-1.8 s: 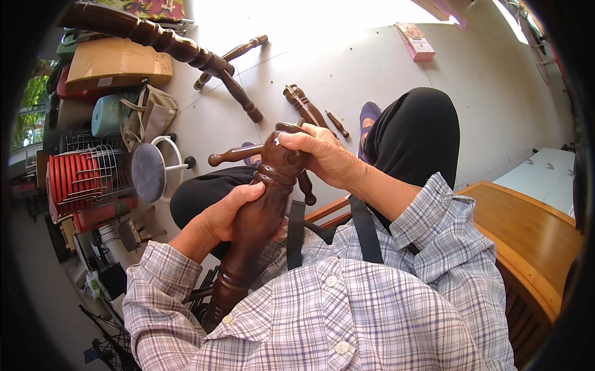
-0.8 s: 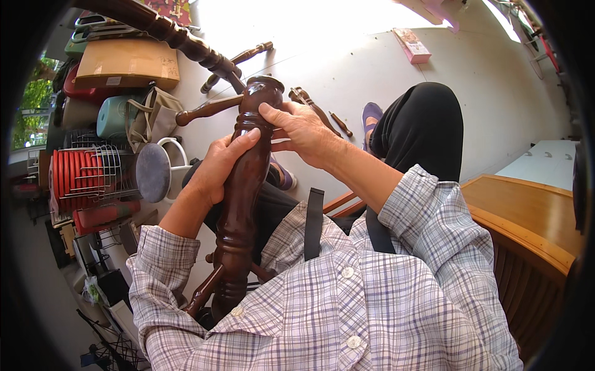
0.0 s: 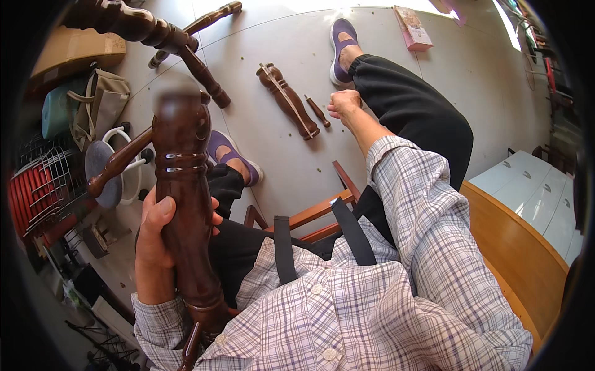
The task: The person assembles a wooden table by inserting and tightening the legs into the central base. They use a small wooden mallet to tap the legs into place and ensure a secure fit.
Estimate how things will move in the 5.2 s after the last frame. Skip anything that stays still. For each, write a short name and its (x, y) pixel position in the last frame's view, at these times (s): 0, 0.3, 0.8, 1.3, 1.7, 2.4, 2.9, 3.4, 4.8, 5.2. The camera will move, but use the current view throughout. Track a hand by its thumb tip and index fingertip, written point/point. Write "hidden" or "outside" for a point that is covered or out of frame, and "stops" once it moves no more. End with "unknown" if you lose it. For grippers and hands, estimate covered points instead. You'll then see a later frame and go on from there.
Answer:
dark turned wooden post with pegs: (188, 223) (202, 199) (216, 201) (215, 227) (204, 228) (207, 214) (209, 211) (208, 211) (219, 209) (219, 215)
small wooden peg with screw tip: (318, 111) (317, 112) (309, 93) (308, 135) (303, 194) (312, 179) (303, 172) (300, 169) (303, 161) (316, 184)
left hand: (164, 202)/(194, 180) (193, 191)/(212, 175) (213, 179)/(230, 160) (210, 197)/(229, 169) (196, 206)/(219, 175) (192, 199)/(216, 172) (195, 193)/(217, 170) (197, 194)/(218, 170) (216, 184)/(229, 166) (222, 186)/(238, 167)
right hand: (326, 95)/(328, 96) (318, 121)/(324, 117) (306, 98)/(317, 98) (296, 121)/(293, 111) (303, 159)/(292, 141) (289, 179)/(288, 155) (280, 176)/(280, 156) (275, 167)/(273, 149) (277, 158)/(291, 164) (299, 138)/(275, 165)

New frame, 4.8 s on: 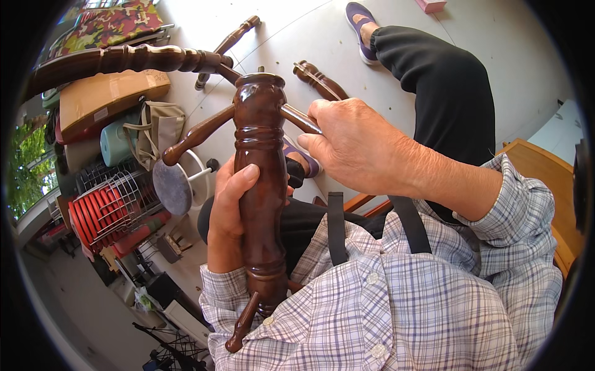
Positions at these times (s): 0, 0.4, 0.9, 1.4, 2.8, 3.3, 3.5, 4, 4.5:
small wooden peg with screw tip: (314, 128) (323, 135) (326, 132) (326, 130) (329, 132) (332, 129) (334, 130) stops
left hand: (252, 165)/(272, 154) (254, 164)/(277, 152) (255, 164)/(274, 151) (260, 164)/(277, 149) (261, 160)/(279, 148) (267, 161)/(283, 145) stops
right hand: (305, 135)/(325, 142) (318, 112)/(302, 140) (316, 119)/(309, 147) (316, 137)/(328, 127) (318, 113)/(303, 139) (311, 124)/(310, 137) (321, 104)/(300, 127) (329, 119)/(321, 144) (327, 126)/(328, 118)

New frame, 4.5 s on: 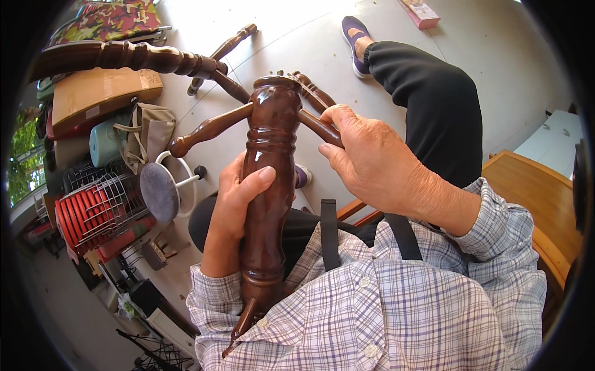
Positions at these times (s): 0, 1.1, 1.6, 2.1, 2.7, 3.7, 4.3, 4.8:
right hand: (327, 136)/(328, 129) (331, 126)/(334, 149) (338, 124)/(312, 139) (323, 130)/(308, 146) (327, 137)/(317, 137) (321, 133)/(316, 138) (320, 121)/(307, 144) (312, 132)/(313, 150)

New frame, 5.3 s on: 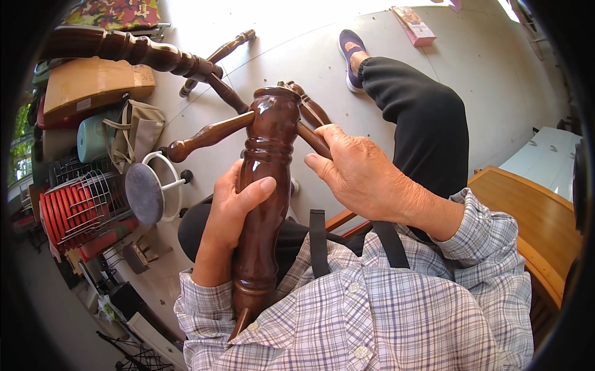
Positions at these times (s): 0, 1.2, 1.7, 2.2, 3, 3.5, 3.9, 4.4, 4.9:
small wooden peg with screw tip: (328, 152) (325, 151) (325, 148) (328, 153) (325, 151) (320, 149) (320, 148) (309, 154) (308, 152)
left hand: (273, 181)/(277, 166) (263, 178)/(269, 162) (271, 179)/(274, 165) (266, 179)/(270, 161) (273, 176)/(276, 167) (269, 178)/(269, 168) (264, 176)/(265, 165) (255, 180)/(258, 171) (257, 179)/(259, 171)
right hand: (310, 151)/(319, 143) (326, 137)/(302, 153) (307, 148)/(317, 158) (317, 137)/(309, 157) (309, 153)/(325, 157) (300, 151)/(314, 165) (305, 136)/(308, 158) (292, 135)/(296, 159) (293, 151)/(306, 158)

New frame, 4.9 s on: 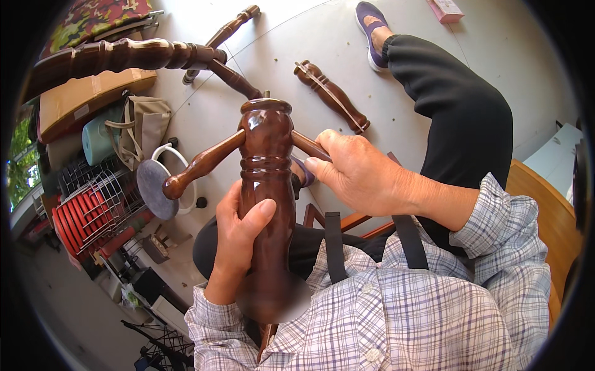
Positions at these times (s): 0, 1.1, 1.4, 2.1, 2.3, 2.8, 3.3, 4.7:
dark turned wooden post with pegs: (269, 215) (264, 214) (265, 213) (270, 219) (276, 220) (270, 215) (262, 223) (291, 234)
small wooden peg with screw tip: (327, 159) (327, 159) (327, 160) (334, 166) (334, 166) (326, 165) (322, 177) (348, 177)
left hand: (270, 200)/(272, 179) (261, 202)/(268, 179) (261, 200)/(267, 177) (255, 183)/(285, 176) (268, 191)/(290, 180) (263, 197)/(282, 182) (244, 193)/(275, 181) (304, 203)/(308, 192)
right hand: (310, 159)/(324, 164) (308, 162)/(324, 176) (314, 157)/(314, 174) (319, 165)/(331, 154) (314, 168)/(332, 169) (305, 162)/(322, 180) (297, 146)/(302, 178) (341, 184)/(347, 179)

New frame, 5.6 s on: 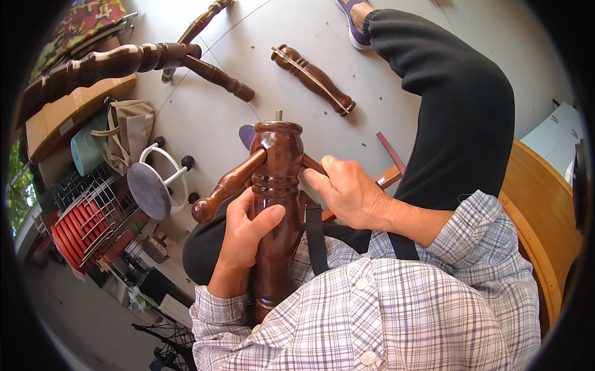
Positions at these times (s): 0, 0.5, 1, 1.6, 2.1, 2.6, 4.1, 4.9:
dark turned wooden post with pegs: (275, 224) (274, 224) (274, 228) (274, 233) (272, 240) (271, 242) (273, 236) (274, 232)
small wooden peg with screw tip: (326, 174) (326, 179) (329, 186) (333, 193) (323, 202) (328, 208) (335, 191) (337, 192)
left hand: (279, 210)/(282, 188) (272, 209)/(281, 192) (271, 211)/(280, 193) (267, 217)/(281, 195) (256, 231)/(282, 201) (256, 232)/(283, 199) (264, 218)/(284, 192) (262, 217)/(283, 190)
right hand: (307, 171)/(327, 185) (304, 171)/(323, 193) (303, 170)/(324, 193) (307, 172)/(321, 193) (311, 139)/(296, 166) (304, 155)/(286, 169) (311, 161)/(315, 191) (323, 166)/(321, 194)

